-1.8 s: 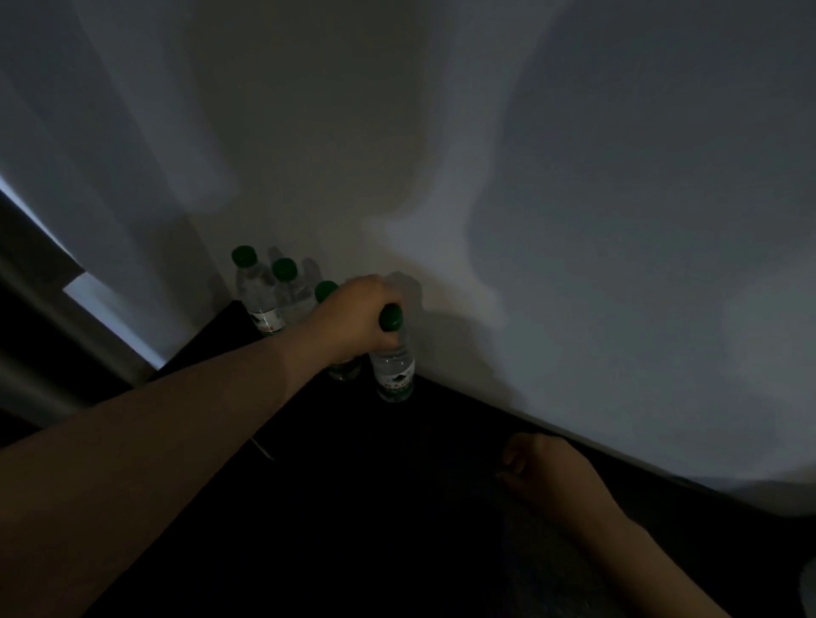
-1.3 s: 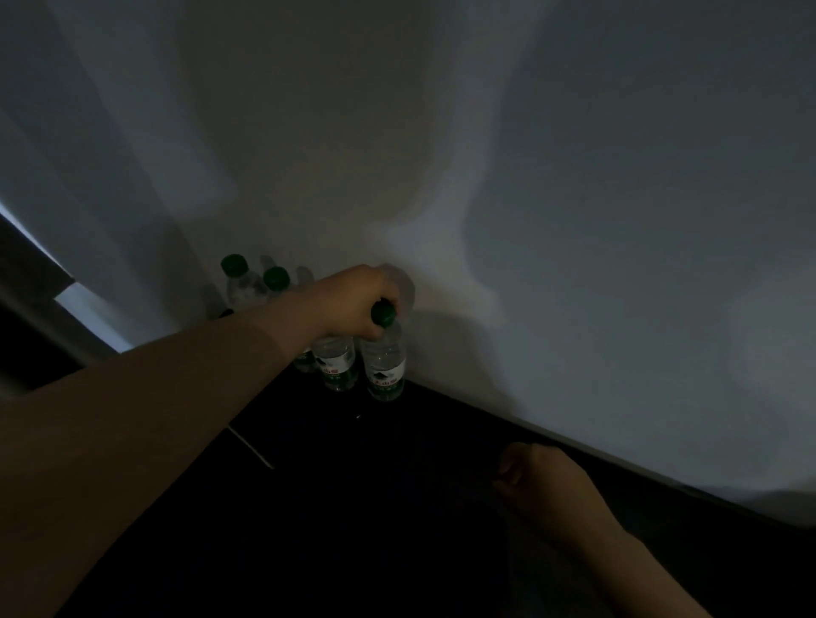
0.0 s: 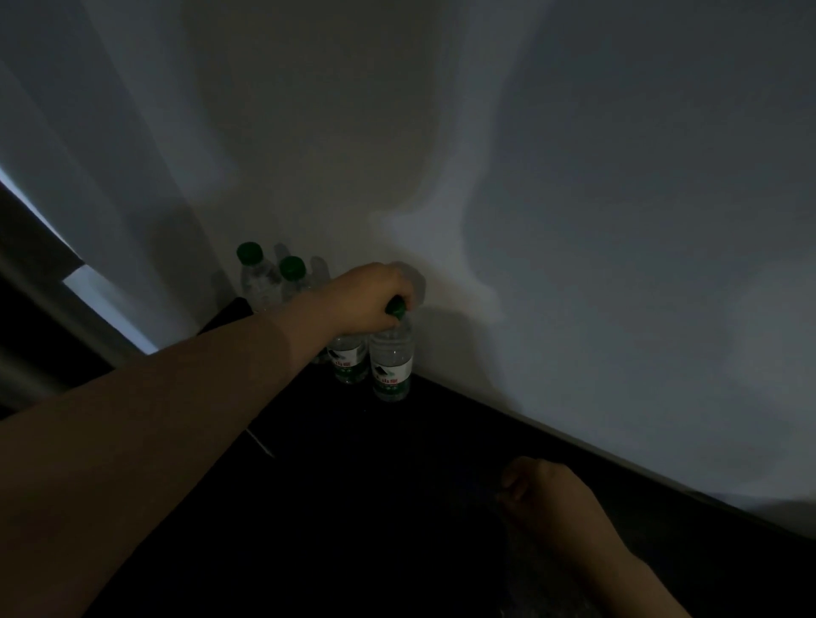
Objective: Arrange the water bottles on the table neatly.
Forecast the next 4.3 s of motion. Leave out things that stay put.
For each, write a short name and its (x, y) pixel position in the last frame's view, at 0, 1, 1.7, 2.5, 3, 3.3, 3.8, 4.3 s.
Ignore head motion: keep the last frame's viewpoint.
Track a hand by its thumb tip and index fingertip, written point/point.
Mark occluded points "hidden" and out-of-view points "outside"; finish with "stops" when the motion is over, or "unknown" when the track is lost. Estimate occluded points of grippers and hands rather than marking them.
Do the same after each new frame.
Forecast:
green-capped water bottle: hidden hidden outside outside outside outside outside (463, 595)
left hand: (393, 319)/(409, 303) (357, 531)/(380, 467) outside outside outside outside outside outside
right hand: (497, 495)/(498, 484) outside outside outside outside outside outside (486, 519)/(487, 489)

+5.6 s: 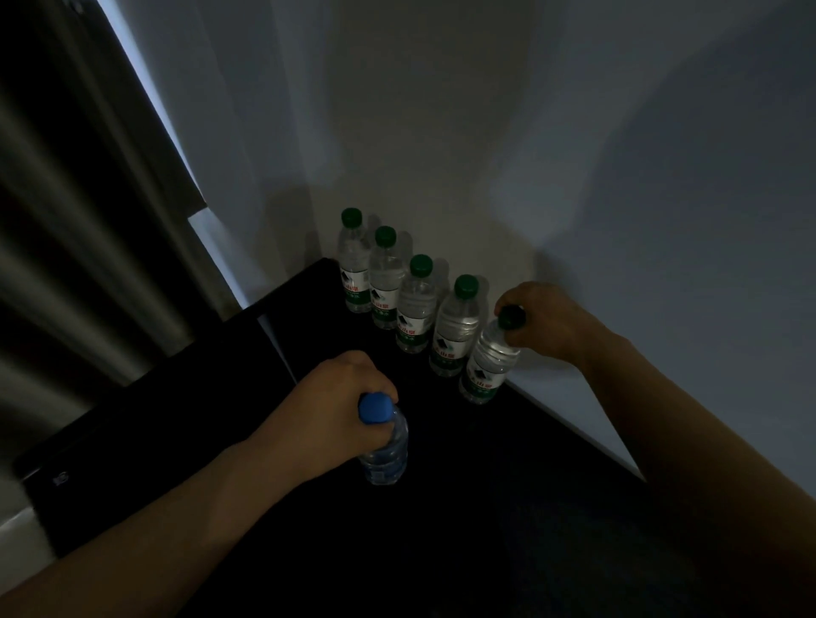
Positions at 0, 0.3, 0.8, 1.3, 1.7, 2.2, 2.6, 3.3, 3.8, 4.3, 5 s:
blue-capped water bottle: (383, 442) (385, 439) (382, 450) (402, 446) (486, 433) (540, 400) (539, 391) (533, 389) (530, 385) (532, 386) (538, 375)
left hand: (393, 426)/(402, 402) (395, 425)/(403, 401) (393, 437)/(403, 410) (421, 430)/(434, 407) (509, 409)/(520, 394) (564, 378)/(580, 366) (559, 362)/(579, 364) (573, 361)/(588, 349) (570, 356)/(584, 345) (573, 355)/(585, 343) (552, 478)/(571, 447)
right hand: (510, 335)/(500, 314) (510, 335)/(501, 314) (502, 331)/(494, 302) (548, 439)/(553, 419) (590, 513)/(592, 489) (628, 525)/(628, 507) (630, 520)/(631, 502) (628, 525)/(626, 507) (627, 531)/(625, 514) (628, 538)/(625, 517) outside/(650, 608)

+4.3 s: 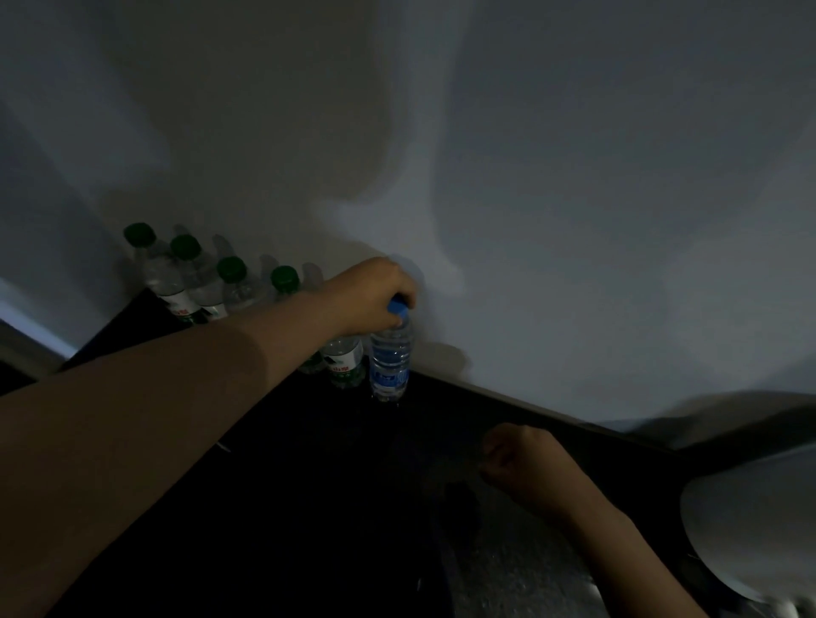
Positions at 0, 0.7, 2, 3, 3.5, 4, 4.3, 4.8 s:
blue-capped water bottle: hidden hidden outside outside outside (467, 592) (465, 470) (450, 393)
blue-capped water bottle: hidden hidden outside outside outside outside outside (296, 606)
left hand: (400, 317)/(411, 303) (372, 449)/(388, 412) outside outside outside outside outside (300, 601)/(299, 576)
right hand: (484, 465)/(481, 448) (488, 554)/(491, 525) outside outside outside (482, 512)/(504, 487) (474, 411)/(488, 390) (457, 349)/(468, 333)

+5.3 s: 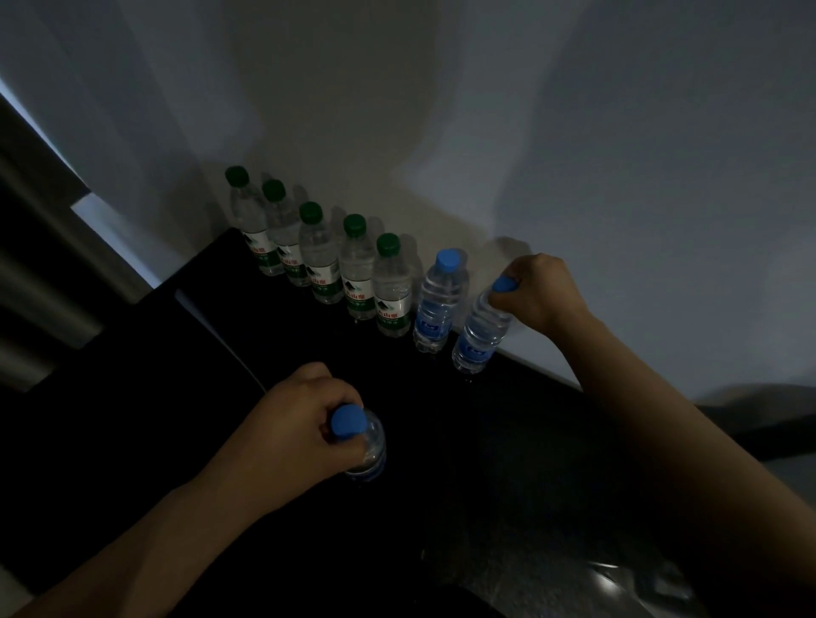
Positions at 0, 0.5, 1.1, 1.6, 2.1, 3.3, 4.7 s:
blue-capped water bottle: (362, 445) (353, 446) (367, 433) (458, 392) (546, 370) (527, 348) (524, 340)
left hand: (363, 441)/(366, 420) (355, 444)/(358, 424) (373, 427)/(377, 407) (480, 376)/(475, 355) (576, 344)/(570, 327) (562, 316)/(545, 313) (563, 307)/(541, 295)
right hand: (496, 294)/(504, 284) (487, 293)/(496, 283) (482, 300)/(506, 271) (575, 403)/(599, 378) (609, 440)/(631, 413) (596, 441)/(616, 418) (588, 452)/(608, 426)

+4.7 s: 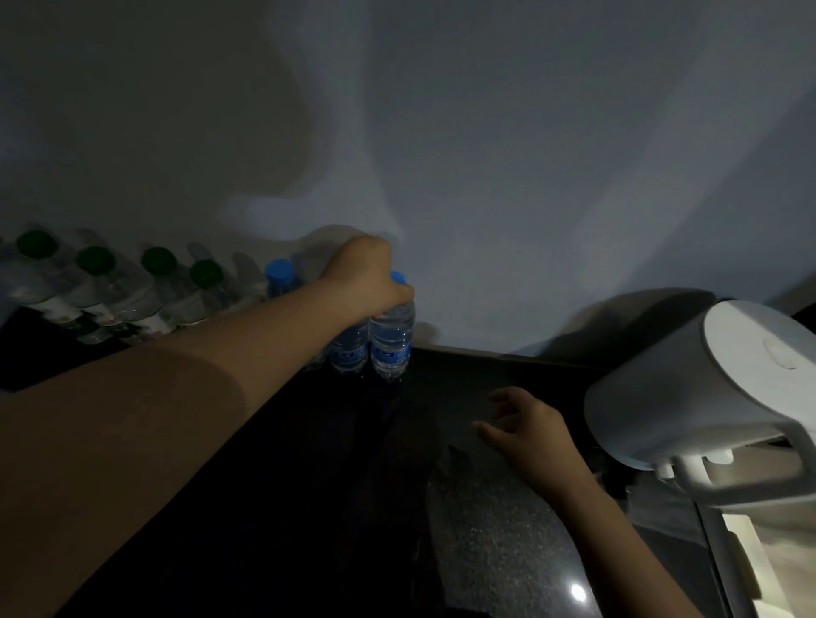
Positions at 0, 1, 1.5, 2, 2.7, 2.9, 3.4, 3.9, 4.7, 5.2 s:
blue-capped water bottle: outside outside outside outside outside outside outside outside (461, 371) (445, 343)
blue-capped water bottle: hidden outside outside outside outside outside outside outside (354, 544) (345, 483)
left hand: (408, 288)/(386, 282) (232, 542)/(215, 497) outside outside outside outside outside outside (348, 580)/(334, 550) (340, 494)/(327, 468)
right hand: (474, 421)/(487, 388) outside outside outside outside outside outside outside (473, 335)/(486, 314) (449, 304)/(463, 293)

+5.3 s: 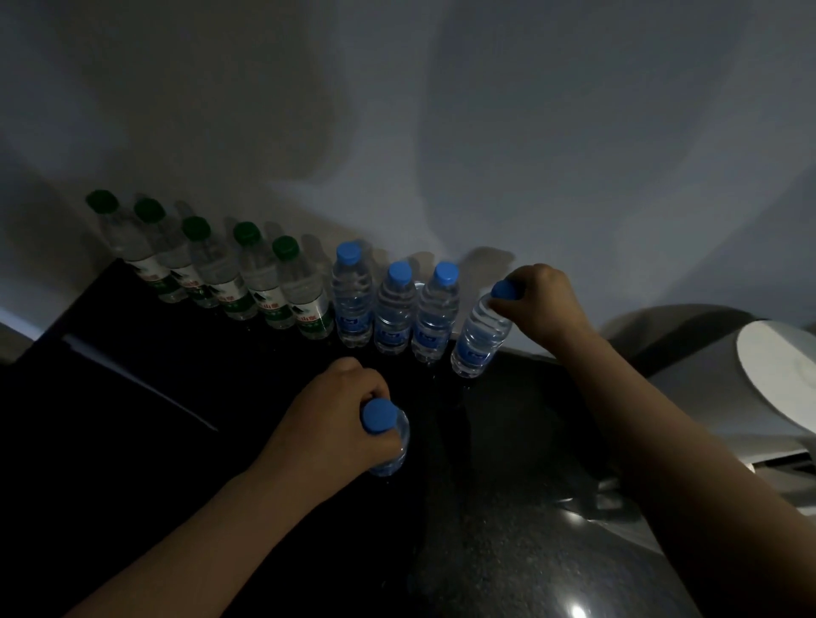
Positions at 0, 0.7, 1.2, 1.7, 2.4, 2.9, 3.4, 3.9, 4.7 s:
blue-capped water bottle: (388, 438) (380, 437) (383, 436) (414, 404) (525, 353) (526, 345) (524, 340) stops
left hand: (396, 434)/(387, 411) (388, 428)/(381, 409) (393, 429)/(385, 407) (438, 386)/(433, 365) (562, 333)/(560, 312) (563, 320)/(550, 301) (559, 316)/(545, 300) (557, 316)/(540, 298) (531, 413)/(526, 388)
right hand: (494, 296)/(506, 289) (485, 295)/(499, 290) (487, 296)/(500, 285) (521, 344)/(543, 313) (579, 436)/(598, 413) (575, 433)/(595, 411) (572, 439)/(592, 418) (571, 454)/(591, 431) (597, 525)/(619, 486)

